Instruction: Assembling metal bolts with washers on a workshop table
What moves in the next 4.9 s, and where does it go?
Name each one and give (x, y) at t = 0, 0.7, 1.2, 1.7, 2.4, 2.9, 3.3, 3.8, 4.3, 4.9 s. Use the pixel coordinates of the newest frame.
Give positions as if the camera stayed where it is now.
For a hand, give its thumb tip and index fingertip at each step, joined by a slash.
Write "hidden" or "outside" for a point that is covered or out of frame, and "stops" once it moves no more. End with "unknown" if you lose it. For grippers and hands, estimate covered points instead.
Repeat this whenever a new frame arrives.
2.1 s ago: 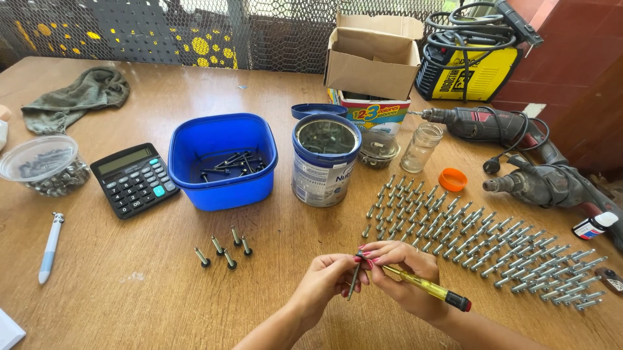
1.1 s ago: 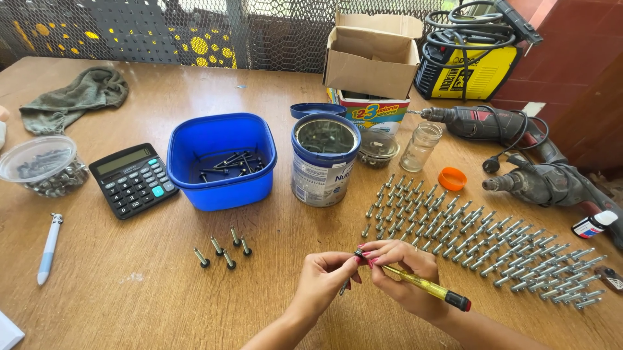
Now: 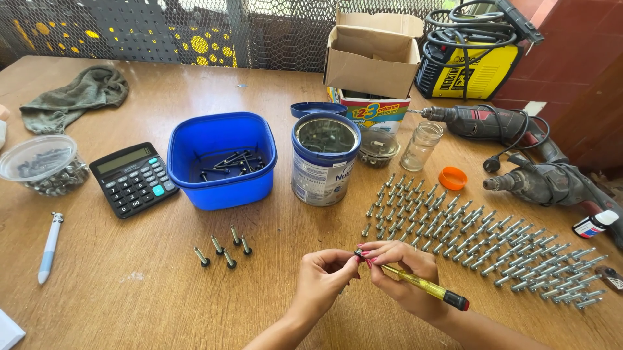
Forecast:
yellow tester screwdriver: (420, 282) (423, 283) (418, 280) (421, 281) (421, 267) (415, 273) (417, 269) (416, 270) (413, 268) (411, 271)
left hand: (359, 259)/(363, 261) (361, 259)/(368, 268) (364, 261)/(368, 264) (361, 260)/(370, 267) (357, 253)/(370, 264) (361, 264)/(362, 272) (363, 259)/(370, 270) (370, 266)/(366, 275) (365, 263)/(375, 276) (369, 269)/(360, 282)

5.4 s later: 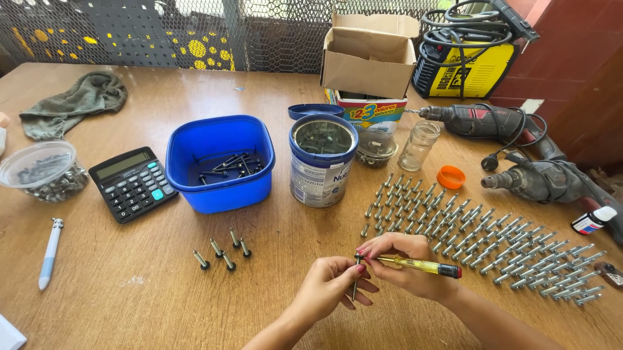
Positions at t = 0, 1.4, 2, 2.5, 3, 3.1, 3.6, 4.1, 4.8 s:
yellow tester screwdriver: (413, 263) (408, 268) (414, 264) (411, 266) (415, 262) (415, 261) (420, 259) (406, 283) (416, 265)
left hand: (363, 266)/(370, 278) (366, 269)/(357, 271) (363, 263)/(365, 270) (368, 269)/(364, 269) (363, 263)/(366, 272) (363, 262)/(371, 273) (360, 259)/(374, 269) (368, 270)/(360, 285) (361, 261)/(372, 270)

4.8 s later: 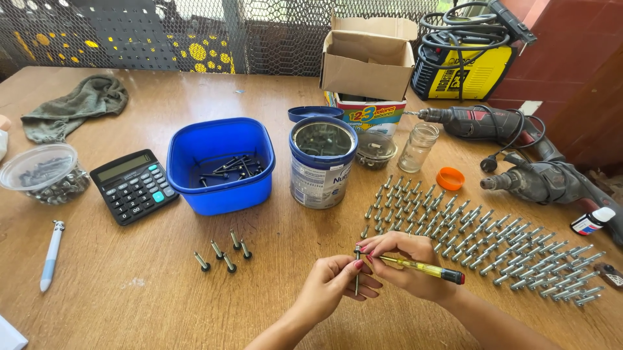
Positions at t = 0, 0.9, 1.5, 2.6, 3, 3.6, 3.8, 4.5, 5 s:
yellow tester screwdriver: (416, 266) (410, 273) (410, 262) (413, 264) (411, 270) (415, 263) (415, 264) (420, 263) (402, 242)
metal bolt with washer: (357, 271) (357, 279) (359, 277) (359, 277) (356, 276) (361, 279) (361, 278) (363, 280) (349, 249)
left hand: (361, 262)/(372, 272) (365, 271)/(366, 283) (363, 263)/(370, 279) (362, 263)/(370, 273) (362, 266)/(365, 274) (363, 268)/(367, 276) (366, 265)/(368, 275) (366, 270)/(378, 282) (356, 255)/(363, 255)
right hand: (369, 261)/(373, 258) (366, 268)/(369, 269) (368, 262)/(371, 256) (368, 263)/(373, 261) (365, 266)/(371, 264) (369, 265)/(375, 263) (371, 264)/(376, 262) (371, 263)/(380, 265) (368, 253)/(364, 247)

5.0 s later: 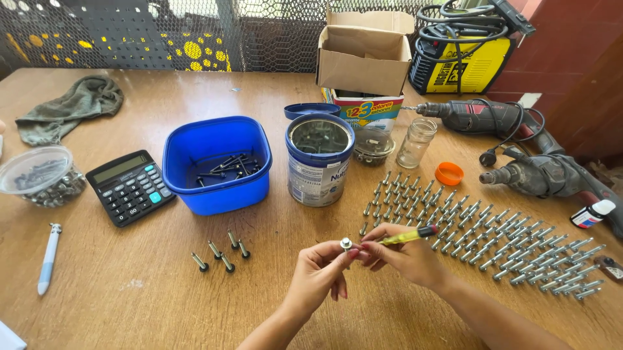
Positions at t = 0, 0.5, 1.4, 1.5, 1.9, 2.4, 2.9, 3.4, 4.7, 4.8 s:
yellow tester screwdriver: (399, 238) (385, 268) (389, 276) (389, 276) (388, 276) (397, 260) (361, 139) (318, 139) (409, 269) (403, 276)
metal bolt with washer: (347, 247) (359, 256) (367, 275) (367, 274) (368, 271) (361, 227) (324, 131) hidden hidden hidden
metal bolt with black washer: (242, 250) (242, 250) (242, 250) (242, 250) (242, 250) (242, 250) (242, 250) (242, 250) (349, 237) (347, 243)
left hand: (353, 253)/(361, 252) (357, 260)/(365, 244) (369, 275)/(380, 264) (369, 274)/(380, 265) (369, 273)/(377, 263) (363, 264)/(360, 242) (367, 276)/(369, 264) (369, 278)/(367, 265) (346, 244)/(354, 247) (347, 247)/(354, 240)
right hand: (365, 250)/(362, 245) (354, 268)/(349, 252) (365, 262)/(362, 253) (364, 263)/(361, 253) (366, 264)/(359, 254) (368, 243)/(365, 234) (336, 137)/(341, 133) (292, 130)/(299, 131) (368, 251)/(369, 251) (364, 261)/(364, 259)

